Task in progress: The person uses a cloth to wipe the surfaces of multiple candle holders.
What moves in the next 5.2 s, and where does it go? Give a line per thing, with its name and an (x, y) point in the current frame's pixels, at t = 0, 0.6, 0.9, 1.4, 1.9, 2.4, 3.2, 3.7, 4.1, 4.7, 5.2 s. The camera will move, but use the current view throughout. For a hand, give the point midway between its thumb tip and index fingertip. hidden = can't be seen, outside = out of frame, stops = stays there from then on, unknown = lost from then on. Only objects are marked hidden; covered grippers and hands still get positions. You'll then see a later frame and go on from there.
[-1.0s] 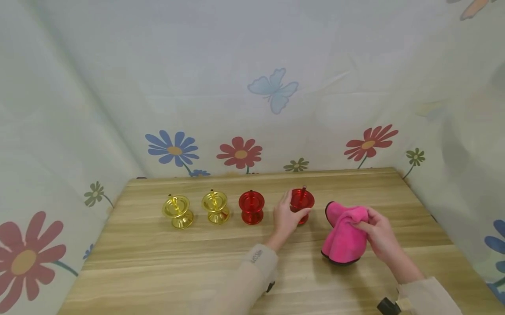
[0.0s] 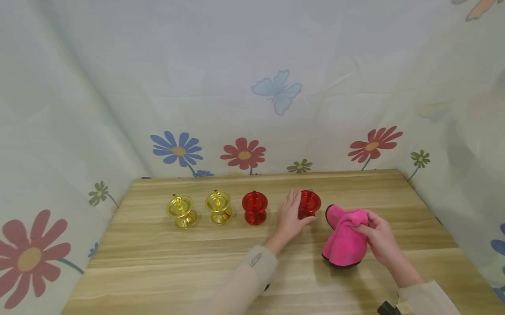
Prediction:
pink cloth with black trim: (346, 237) (344, 238) (344, 238) (343, 239) (340, 241) (331, 244) (307, 239) (303, 238) (300, 241) (304, 250) (305, 249)
red metallic candle holder: (255, 207) (255, 207) (255, 207) (256, 207) (255, 208) (255, 210) (268, 223) (277, 229) stops
left hand: (301, 202) (269, 193) (252, 193) (250, 201) (250, 200) (252, 203) (267, 219) (278, 225) stops
right hand: (344, 218) (343, 219) (342, 219) (341, 219) (338, 219) (329, 221) (305, 213) (296, 206) (291, 215) (289, 224) (292, 223)

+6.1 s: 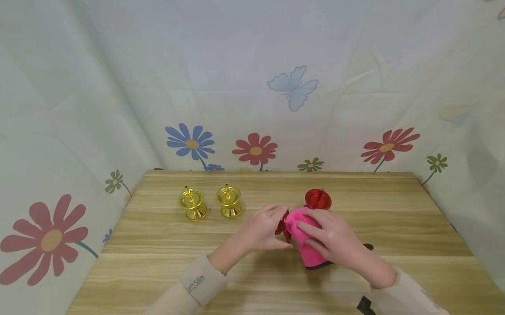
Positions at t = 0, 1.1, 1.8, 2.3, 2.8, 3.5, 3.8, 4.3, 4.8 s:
left hand: (286, 225) (287, 227) (288, 225) (287, 227) (285, 225) (283, 226) (284, 228) (276, 223) (275, 216)
right hand: (292, 231) (290, 223) (293, 223) (292, 223) (289, 225) (288, 225) (287, 226) (293, 218) (301, 208)

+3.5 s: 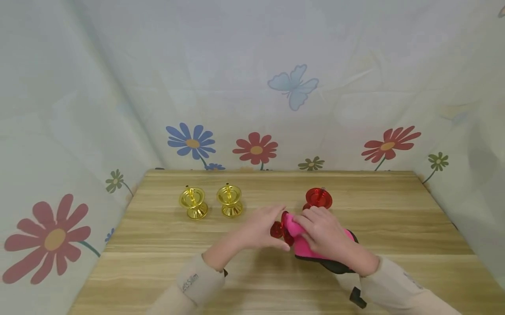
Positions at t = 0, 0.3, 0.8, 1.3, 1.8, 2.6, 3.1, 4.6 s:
pink cloth with black trim: (314, 246) (312, 247) (316, 246) (313, 237) (300, 240) (309, 253) (310, 256) (313, 258)
red metallic candle holder: (280, 229) (279, 230) (275, 225) (276, 221) (276, 218) (284, 227) (282, 232) (284, 238)
left hand: (284, 225) (285, 227) (277, 222) (276, 215) (278, 210) (286, 223) stops
right hand: (290, 223) (288, 224) (295, 217) (303, 207) (292, 216) (290, 222) (289, 225) (293, 228)

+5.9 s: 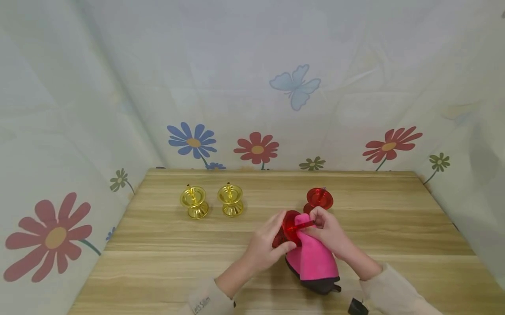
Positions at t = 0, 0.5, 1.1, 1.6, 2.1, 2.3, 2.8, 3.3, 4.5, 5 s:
pink cloth with black trim: (313, 257) (317, 262) (314, 249) (307, 221) (293, 233) (290, 234) (290, 236) (295, 240) (305, 238) (306, 235)
red metallic candle holder: (288, 230) (287, 242) (284, 235) (271, 212) (277, 210) (276, 209) (279, 210) (280, 217) (286, 219) (288, 219)
left hand: (286, 223) (291, 233) (280, 222) (263, 200) (266, 198) (266, 199) (270, 201) (270, 200) (268, 202) (272, 206)
right hand: (299, 224) (298, 229) (304, 213) (312, 211) (297, 213) (291, 217) (288, 218) (293, 218) (302, 220) (301, 221)

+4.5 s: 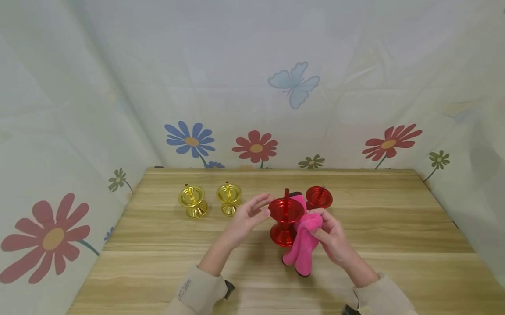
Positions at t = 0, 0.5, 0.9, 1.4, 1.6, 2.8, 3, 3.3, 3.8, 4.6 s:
pink cloth with black trim: (304, 238) (305, 235) (310, 244) (309, 239) (312, 242) (312, 242) (314, 234) (328, 234) (336, 244) (334, 247)
red metallic candle holder: (285, 219) (286, 218) (288, 228) (288, 221) (291, 226) (286, 226) (282, 217) (276, 201) (280, 197) (280, 199)
left hand: (266, 202) (271, 206) (270, 211) (278, 211) (278, 213) (277, 209) (274, 203) (269, 191) (274, 188) (275, 192)
right hand: (301, 219) (300, 220) (305, 224) (303, 222) (307, 224) (307, 220) (313, 216) (328, 216) (338, 225) (335, 229)

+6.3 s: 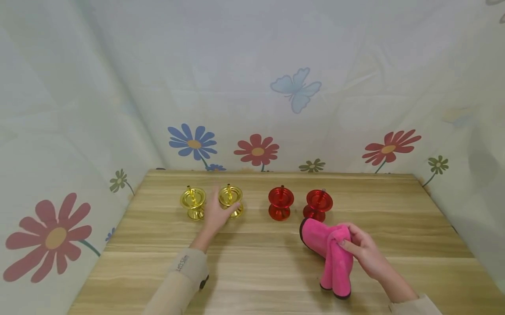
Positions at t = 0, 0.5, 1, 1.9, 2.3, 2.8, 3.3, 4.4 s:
pink cloth with black trim: (331, 251) (329, 251) (325, 249) (307, 236) (303, 239) (304, 243) (307, 239) (299, 240)
gold metallic candle holder: (231, 200) (231, 200) (236, 207) (271, 226) (280, 228) (283, 229) (281, 228) (276, 231)
left hand: (225, 192) (226, 194) (233, 200) (268, 222) (278, 223) stops
right hand: (329, 232) (327, 231) (325, 226) (305, 209) (296, 213) (299, 217) (303, 214) (289, 228)

